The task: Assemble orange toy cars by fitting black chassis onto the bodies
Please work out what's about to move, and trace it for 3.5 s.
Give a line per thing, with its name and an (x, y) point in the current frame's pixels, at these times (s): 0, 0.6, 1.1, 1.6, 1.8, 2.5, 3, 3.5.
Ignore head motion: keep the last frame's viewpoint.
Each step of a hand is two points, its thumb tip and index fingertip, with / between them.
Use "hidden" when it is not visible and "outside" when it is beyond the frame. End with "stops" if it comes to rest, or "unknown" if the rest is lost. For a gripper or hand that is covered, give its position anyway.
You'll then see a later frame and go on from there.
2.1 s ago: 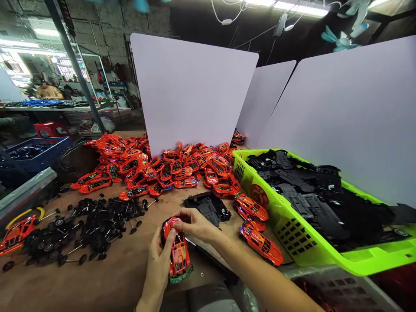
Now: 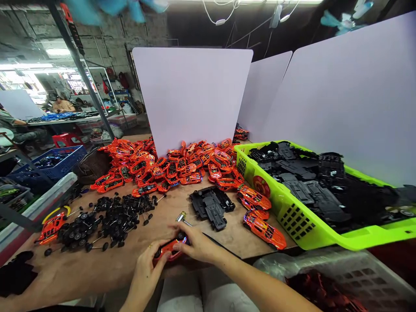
orange toy car with black chassis: (171, 248) (171, 251) (170, 236) (162, 237) (158, 243) (167, 242) stops
small mallet with yellow head and black handle: (208, 237) (208, 237) hidden hidden hidden (196, 229) (192, 222) (199, 234)
left hand: (169, 253)/(168, 245) (170, 250)/(170, 247) (160, 242)/(159, 232) (164, 239)/(158, 240) (155, 250)/(152, 243) (165, 253)/(164, 244) (167, 248)/(168, 240) (169, 248)/(168, 241)
right hand: (174, 249)/(170, 228) (171, 247)/(174, 244) (178, 238)/(175, 229) (167, 243)/(163, 234) (164, 252)/(160, 239) (203, 234)/(195, 225) (192, 233)/(182, 218) (202, 241)/(193, 224)

